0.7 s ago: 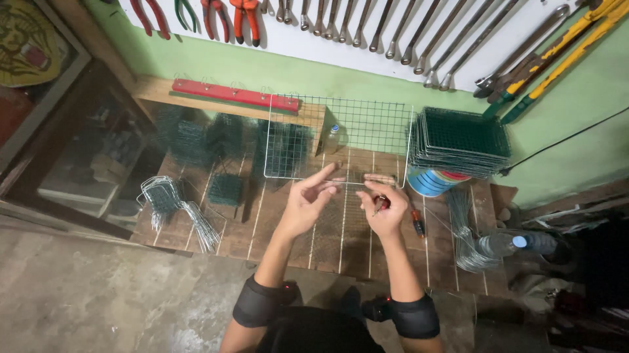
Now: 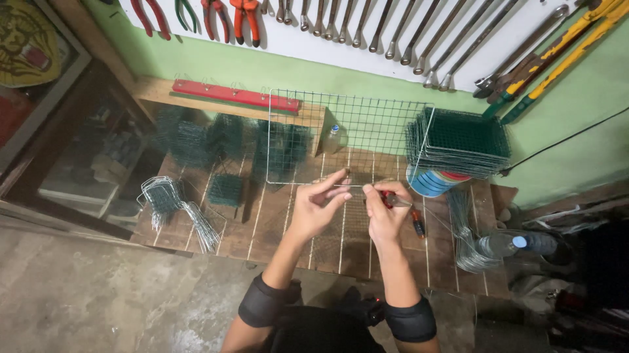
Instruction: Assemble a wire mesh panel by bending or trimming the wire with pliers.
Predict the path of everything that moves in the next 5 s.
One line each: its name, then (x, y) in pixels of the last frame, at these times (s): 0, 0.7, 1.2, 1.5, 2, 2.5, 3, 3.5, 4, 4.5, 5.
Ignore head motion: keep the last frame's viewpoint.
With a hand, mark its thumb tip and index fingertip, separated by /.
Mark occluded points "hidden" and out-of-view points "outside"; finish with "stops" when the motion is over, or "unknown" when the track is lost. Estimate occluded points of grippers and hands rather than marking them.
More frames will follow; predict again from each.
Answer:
green wire mesh panel with silver wire frame: (348, 140) (340, 144) (341, 145) (338, 150) (345, 151) (346, 149) (339, 152) (343, 162) (324, 150) (335, 154) (376, 135)
red-handled pliers: (392, 200) (382, 196) (379, 200) (373, 201) (382, 203) (378, 204) (367, 205) (372, 203) (365, 206) (404, 204) (416, 206)
left hand: (347, 197)/(343, 171) (341, 185)/(338, 172) (336, 191)/(335, 172) (334, 192)/(333, 176) (347, 198)/(343, 175) (341, 196)/(334, 172) (337, 193)/(328, 173) (344, 196)/(341, 185) (332, 189)/(323, 172) (318, 190)/(317, 170) (353, 194)/(340, 160)
right hand: (367, 189)/(377, 189) (361, 190)/(367, 181) (362, 192)/(367, 181) (356, 193)/(362, 185) (363, 193)/(373, 194) (359, 194)/(371, 196) (347, 196)/(360, 196) (353, 194)/(365, 197) (347, 200)/(361, 192) (394, 190)/(411, 169) (406, 196)/(405, 190)

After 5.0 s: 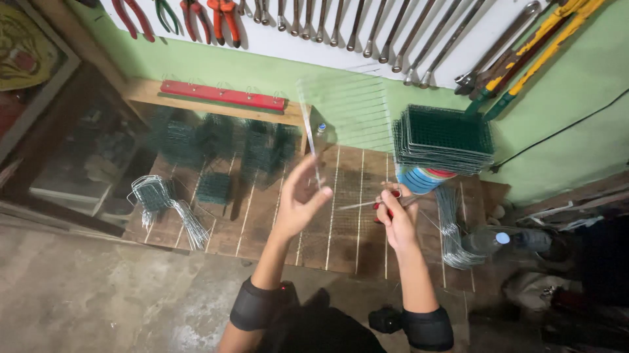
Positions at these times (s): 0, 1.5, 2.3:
green wire mesh panel with silver wire frame: (352, 132) (423, 122) (418, 121)
red-handled pliers: (395, 203) (425, 218) (423, 216)
left hand: (328, 191)/(315, 157) (365, 202)/(356, 182) (355, 190)/(352, 181)
right hand: (385, 193)/(384, 187) (415, 202)/(418, 197) (412, 200)/(418, 195)

